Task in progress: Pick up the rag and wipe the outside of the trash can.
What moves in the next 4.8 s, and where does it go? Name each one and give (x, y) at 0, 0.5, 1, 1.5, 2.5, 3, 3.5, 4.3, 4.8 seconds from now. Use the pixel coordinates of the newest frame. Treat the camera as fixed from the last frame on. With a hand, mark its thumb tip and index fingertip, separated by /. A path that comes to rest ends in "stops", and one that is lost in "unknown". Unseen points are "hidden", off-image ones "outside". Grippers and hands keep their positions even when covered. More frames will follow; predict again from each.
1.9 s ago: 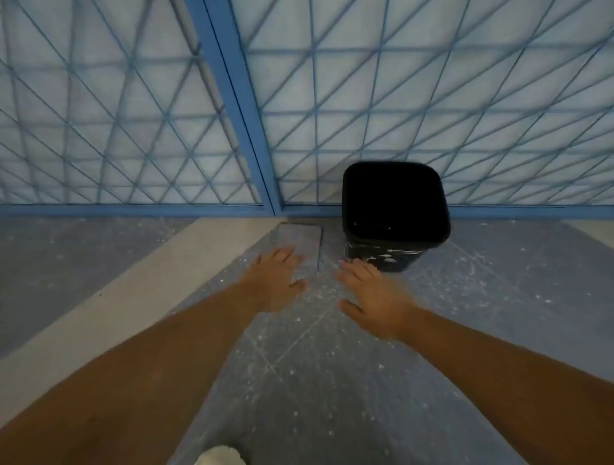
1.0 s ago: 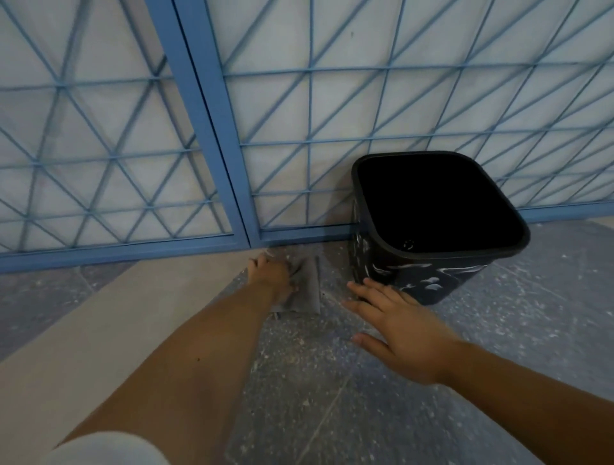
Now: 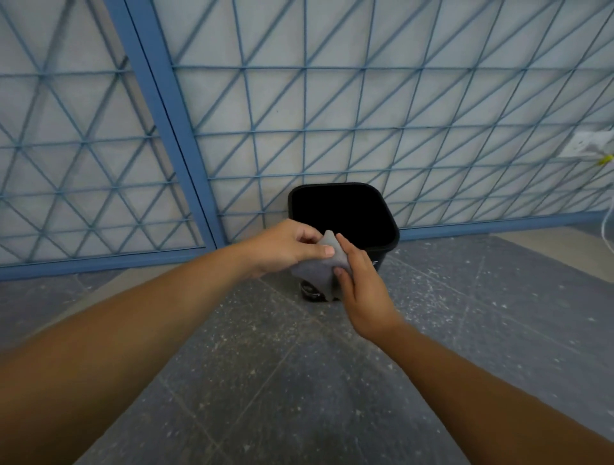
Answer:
gray rag: (323, 266) (424, 241) (441, 251) (405, 279) (352, 241) (361, 241) (358, 236) (362, 236) (360, 231)
black trash can: (345, 228) (345, 228) (345, 228) (283, 255) (290, 249) stops
left hand: (333, 249)/(331, 255) (389, 220)/(383, 230) (361, 257)/(348, 261) (301, 285)/(286, 288) (346, 271)/(320, 284) (348, 274)/(322, 286) (348, 271)/(322, 284) stops
right hand: (335, 267)/(340, 233) (390, 260)/(392, 239) (424, 254)/(426, 237) (389, 272)/(391, 254) (325, 247)/(315, 242) (332, 245)/(327, 231) (331, 248)/(313, 247) (336, 249)/(322, 244) (333, 244)/(319, 245)

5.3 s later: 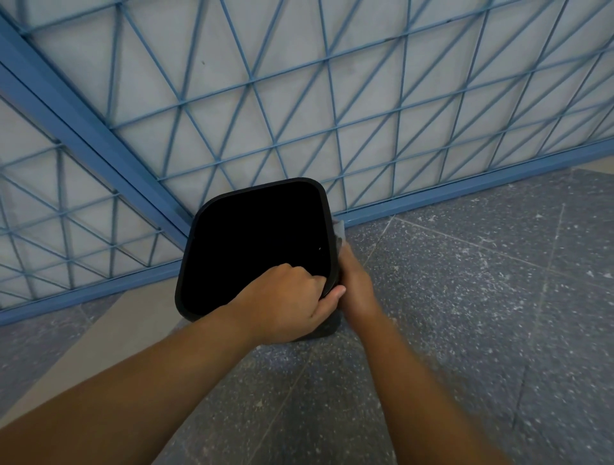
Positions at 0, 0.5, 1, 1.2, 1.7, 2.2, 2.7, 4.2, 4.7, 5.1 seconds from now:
gray rag: (340, 234) (341, 245) (338, 226) (338, 238) (337, 233) (339, 247) (336, 225) (335, 220) (352, 248) (386, 287)
right hand: (331, 238)/(312, 233) (331, 250)/(309, 249) (329, 229)/(318, 223) (331, 240)/(312, 241) (331, 238)/(311, 230) (335, 251)/(319, 243) (328, 228)/(318, 221) (328, 220)/(319, 214) (357, 226)/(340, 235) (393, 259)/(374, 259)

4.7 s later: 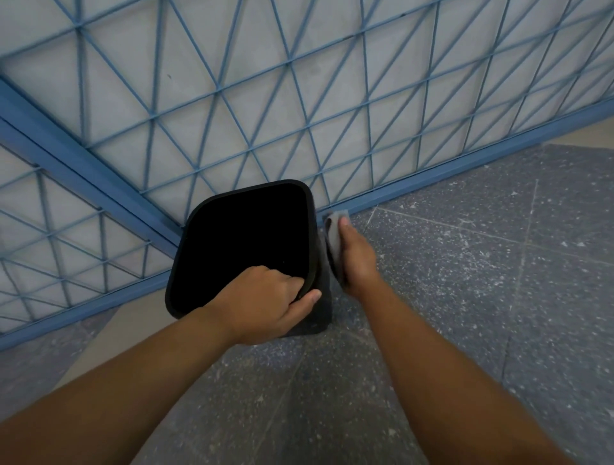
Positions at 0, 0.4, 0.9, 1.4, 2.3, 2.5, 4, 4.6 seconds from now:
gray rag: (335, 242) (369, 276) (348, 258) (339, 270) (340, 263) (337, 261) (333, 258) (335, 270)
left hand: (321, 289)/(295, 300) (337, 281)/(305, 294) (310, 293)/(288, 315) (315, 288)/(295, 305) (320, 286)/(292, 305) (321, 288)/(292, 307) (323, 288)/(295, 303) (324, 287)/(297, 304)
right hand: (337, 220)/(322, 229) (373, 248)/(357, 250) (344, 244)/(339, 244) (327, 267)/(322, 255) (324, 257)/(309, 259) (321, 259)/(309, 258) (319, 249)/(303, 246) (322, 266)/(304, 268)

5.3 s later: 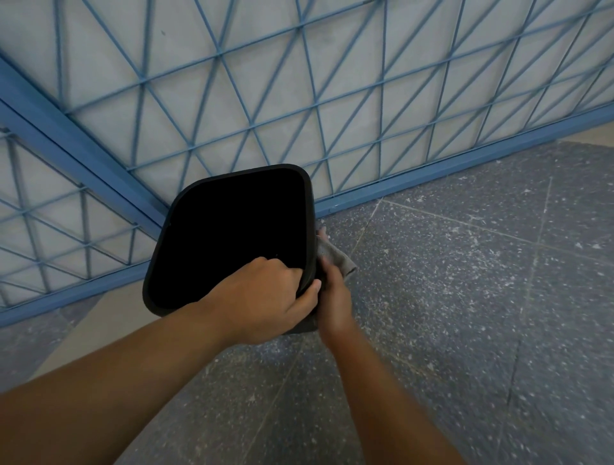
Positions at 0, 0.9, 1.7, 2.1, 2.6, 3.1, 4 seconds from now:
gray rag: (336, 259) (336, 255) (335, 249) (337, 248) (334, 242) (334, 238) (335, 260)
right hand: (321, 262)/(306, 256) (322, 261)/(305, 258) (322, 252)/(300, 252) (324, 245)/(300, 250) (317, 243)/(298, 245) (321, 235)/(299, 238) (322, 265)/(301, 261)

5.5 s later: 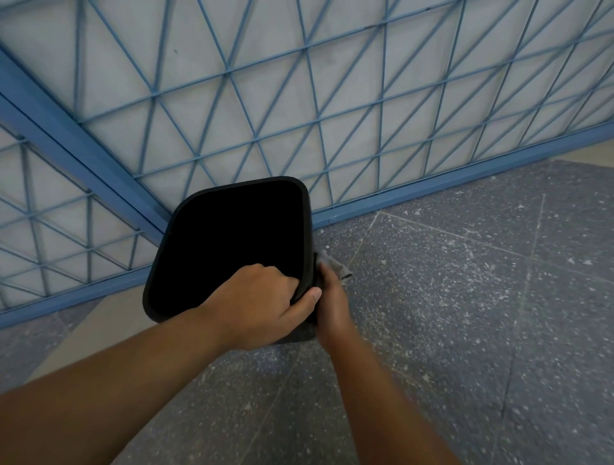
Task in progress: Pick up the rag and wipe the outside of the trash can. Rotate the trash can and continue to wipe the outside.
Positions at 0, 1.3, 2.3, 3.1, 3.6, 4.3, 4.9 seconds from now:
gray rag: (333, 266) (330, 286) (346, 298) (366, 303) (381, 296) (326, 253) (327, 262)
black trash can: (235, 256) (234, 261) (231, 272) (214, 312) (224, 302) (229, 283) (227, 285)
left hand: (322, 286)/(286, 309) (320, 285)/(285, 309) (328, 276)/(287, 301) (282, 308)/(241, 335) (301, 347)/(265, 337) (315, 311)/(285, 324) (315, 311)/(287, 328)
right hand: (318, 262)/(291, 265) (314, 286)/(297, 278) (349, 288)/(325, 286) (371, 294)/(346, 297) (381, 286)/(358, 287) (311, 259)/(279, 263) (309, 270)/(282, 278)

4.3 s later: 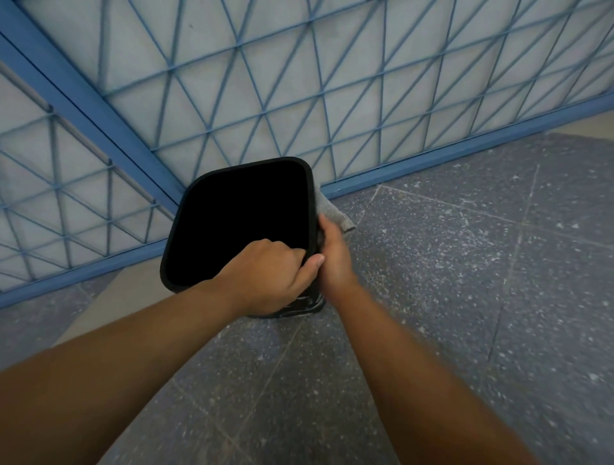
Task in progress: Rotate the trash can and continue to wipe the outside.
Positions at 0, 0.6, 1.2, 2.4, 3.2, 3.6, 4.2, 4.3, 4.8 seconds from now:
gray rag: (331, 213) (332, 220) (333, 217) (327, 238) (327, 216) (327, 235) (326, 220) (327, 235) (329, 223)
right hand: (317, 219)/(289, 222) (316, 229)/(292, 235) (315, 224)/(294, 231) (314, 241)/(293, 242) (312, 221)/(286, 224) (314, 239)/(288, 239) (311, 230)/(288, 230) (314, 245)/(290, 242) (318, 227)/(295, 224)

